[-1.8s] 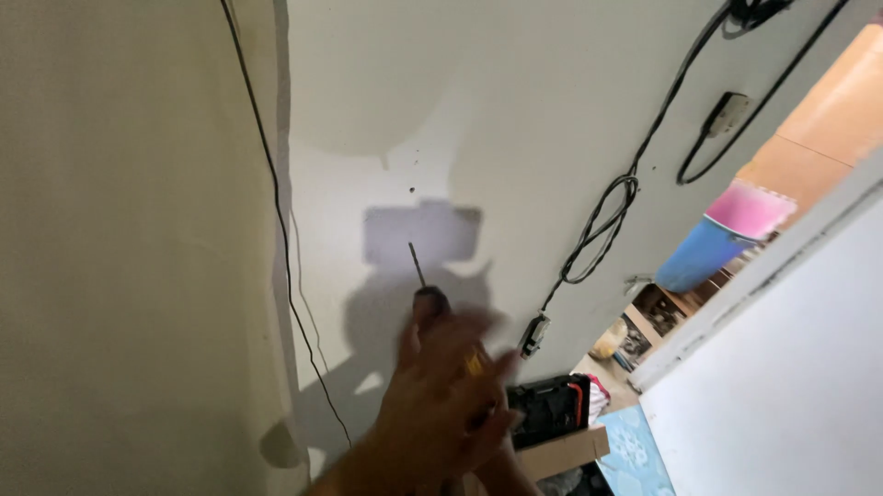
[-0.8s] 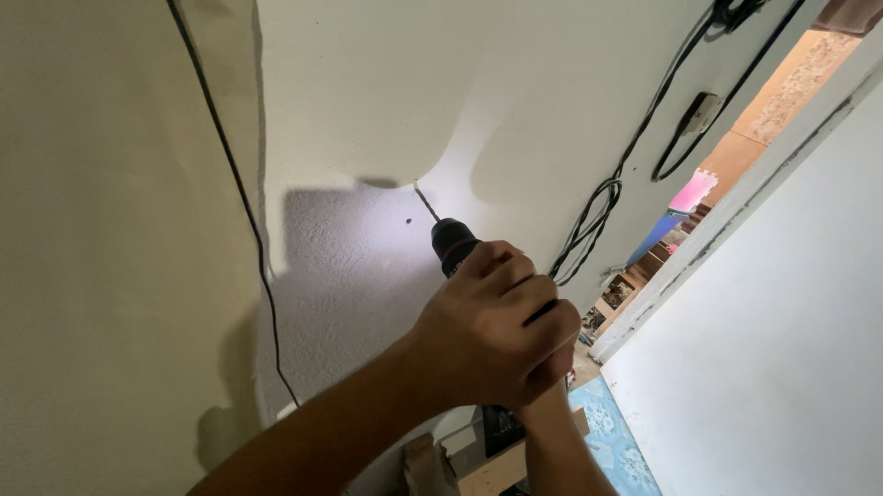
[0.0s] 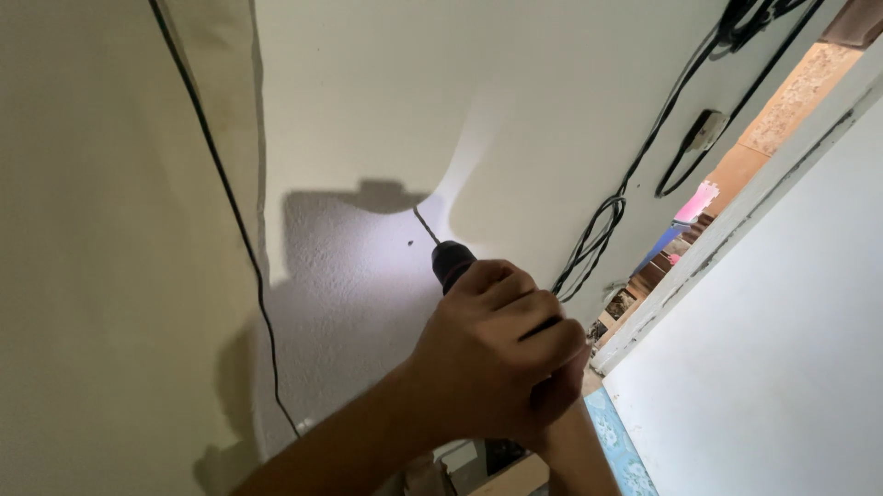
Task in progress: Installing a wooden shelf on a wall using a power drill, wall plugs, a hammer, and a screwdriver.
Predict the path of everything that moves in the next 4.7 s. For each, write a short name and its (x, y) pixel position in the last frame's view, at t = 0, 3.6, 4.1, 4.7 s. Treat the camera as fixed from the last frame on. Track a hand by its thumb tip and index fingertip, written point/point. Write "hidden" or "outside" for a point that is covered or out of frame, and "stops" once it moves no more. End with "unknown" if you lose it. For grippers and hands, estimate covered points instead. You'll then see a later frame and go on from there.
yellow and black cordless drill: (472, 287) (480, 264) (470, 258) (496, 292)
left hand: (577, 363)/(563, 346) (562, 358)/(567, 340) (569, 351)/(579, 328) (564, 378)/(586, 356)

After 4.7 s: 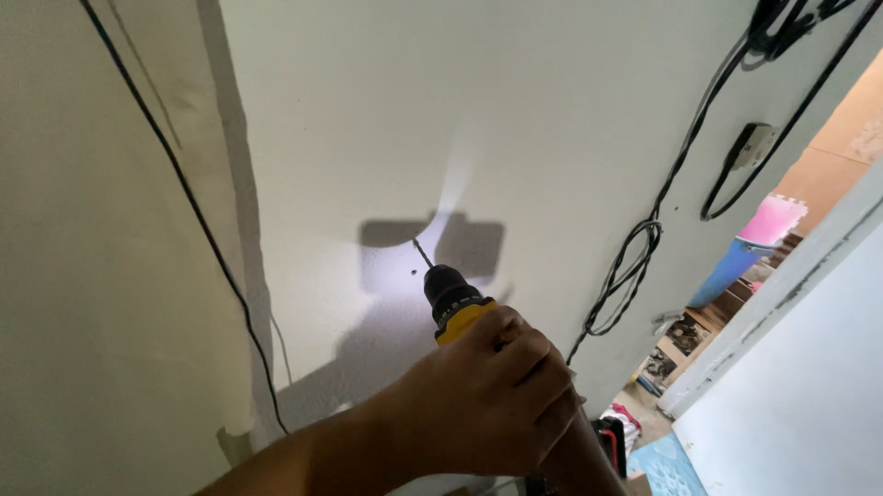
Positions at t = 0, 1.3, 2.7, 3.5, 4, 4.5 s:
yellow and black cordless drill: (466, 320) (444, 251) (441, 259) (431, 254) (428, 249) (437, 251)
left hand: (541, 415)/(564, 392) (526, 318)/(519, 305) (526, 328)/(511, 316) (509, 312)/(493, 312) (520, 325)/(504, 313) (526, 332)/(514, 319)
right hand: (538, 303)/(525, 322) (453, 312)/(454, 273) (447, 337)/(454, 278) (458, 328)/(457, 298) (452, 326)/(453, 291) (451, 329)/(459, 295)

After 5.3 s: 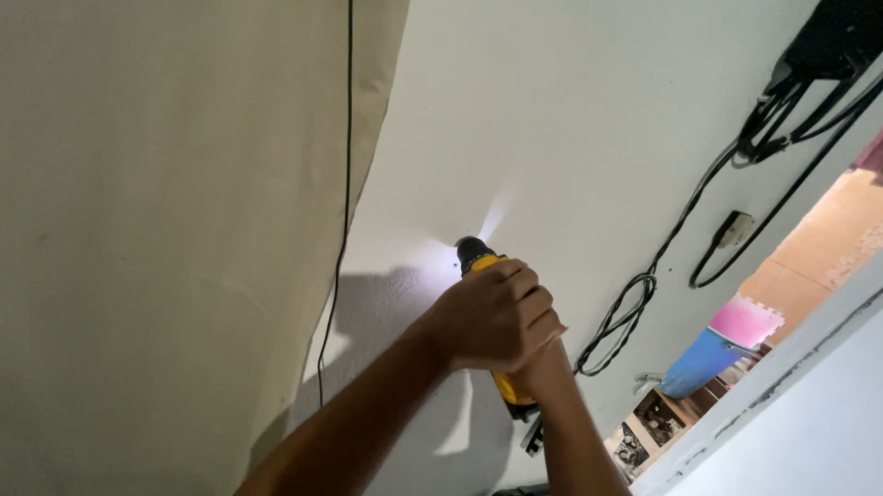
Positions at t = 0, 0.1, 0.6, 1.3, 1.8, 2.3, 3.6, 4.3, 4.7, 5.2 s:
yellow and black cordless drill: (486, 269) (483, 264) (511, 285) (498, 291) (497, 288) (500, 304) (502, 251) (525, 346) (539, 481) outside
left hand: (552, 329)/(539, 316) (554, 333)/(536, 320) (570, 338)/(568, 330) (547, 348)/(550, 343) (556, 351)/(557, 337) (550, 365)/(555, 355) (496, 321)/(499, 285) (518, 394)/(518, 358) outside/(540, 487) outside
right hand: (488, 336)/(496, 314) (491, 341)/(497, 315) (496, 354)/(504, 325) (481, 359)/(487, 330) (484, 352)/(489, 321) (494, 366)/(495, 349) (495, 268)/(497, 274) (489, 360)/(507, 347) outside outside

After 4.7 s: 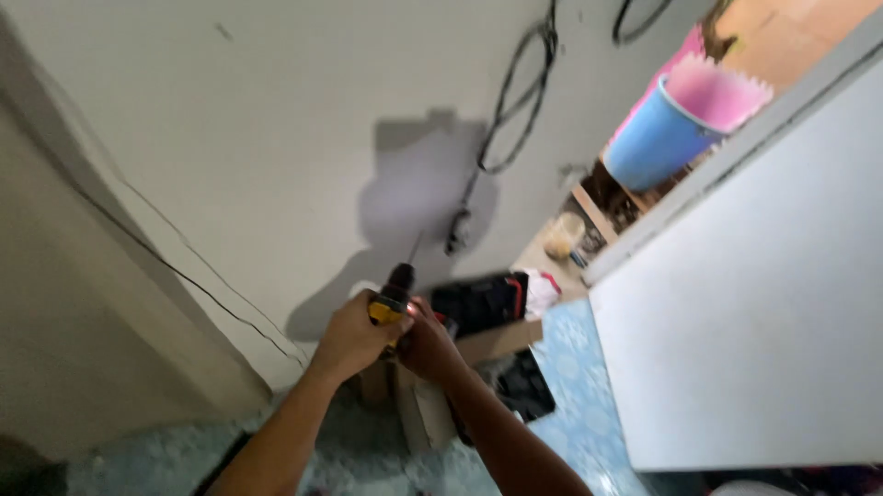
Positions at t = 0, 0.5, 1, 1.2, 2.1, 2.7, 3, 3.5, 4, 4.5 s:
yellow and black cordless drill: (390, 307) (437, 363) (449, 365) (445, 357) (457, 347) (453, 360) (453, 360) hidden hidden hidden
small wall plug: hidden hidden hidden hidden hidden hidden (514, 263) (535, 176) (564, 51) (558, 50)
left hand: (414, 324)/(389, 313) (450, 360)/(423, 361) (464, 366)/(443, 367) (460, 359)/(438, 358) (463, 345)/(445, 341) (489, 318)/(484, 315) (504, 265)/(503, 262) (514, 149)/(513, 140) (545, 60)/(552, 47) (535, 55)/(544, 45)
right hand: (393, 345)/(391, 326) (500, 368)/(500, 361) (486, 377)/(484, 372) (483, 374)/(480, 371) (466, 367)/(463, 362) (484, 333)/(486, 328) (508, 267)/(513, 261) (555, 84)/(555, 79) (564, 51)/(567, 47) (557, 47)/(563, 53)

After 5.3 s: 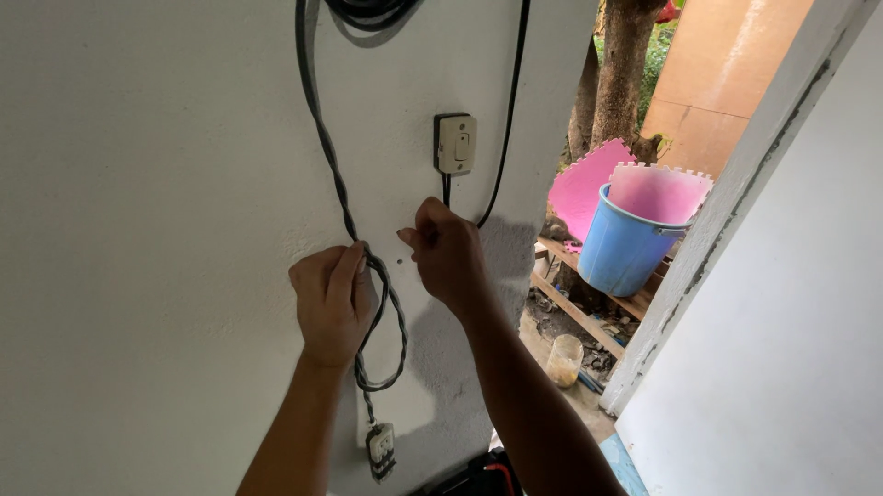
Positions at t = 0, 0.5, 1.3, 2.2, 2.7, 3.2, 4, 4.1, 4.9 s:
left hand: (365, 256)/(360, 245) (361, 259)/(357, 247) (23, 454)/outside outside outside outside outside (152, 488)/(163, 483) outside
right hand: (401, 228)/(425, 239) (397, 231)/(422, 241) (90, 437)/(101, 411) outside outside outside (102, 456)/(99, 450) (207, 465)/(197, 470) outside

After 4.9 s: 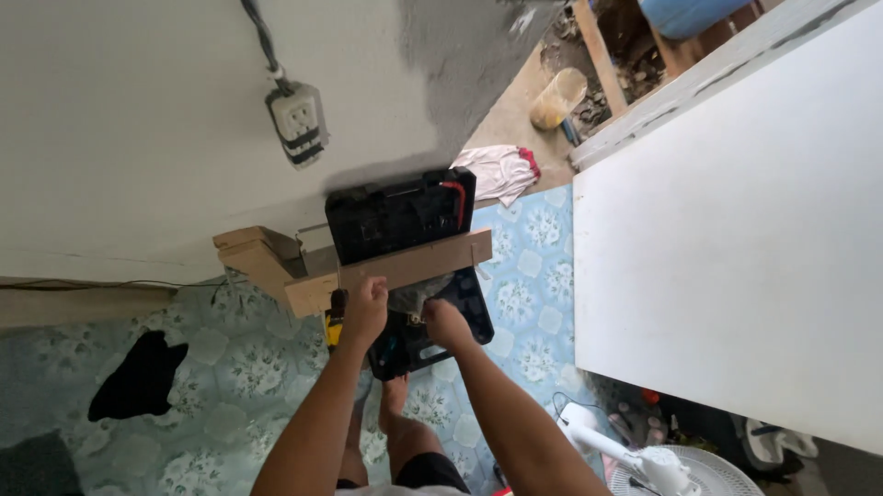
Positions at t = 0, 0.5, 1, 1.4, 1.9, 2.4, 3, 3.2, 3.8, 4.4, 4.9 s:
dark-handled hammer: (570, 131) (570, 131) (570, 131) (570, 131) (570, 131) (570, 131) (570, 131) (570, 131) (562, 133) (569, 121) (615, 63)
left hand: (385, 287)/(384, 281) (395, 276)/(396, 267) (394, 274)/(396, 266) (468, 259)/(468, 248) (624, 189)/(628, 192) (675, 84)/(675, 93) (606, 82)/(598, 78) (600, 85)/(594, 77) (589, 102)/(585, 98) (587, 95)/(584, 92) (606, 46)/(600, 43)
right hand: (426, 315)/(425, 315) (424, 323)/(432, 304) (430, 273)/(427, 254) (469, 264)/(469, 266) (665, 212)/(669, 190) (704, 88)/(712, 72) (602, 94)/(604, 93) (585, 123)/(586, 123) (563, 147)/(569, 138) (571, 126)/(575, 127) (610, 74)/(618, 74)

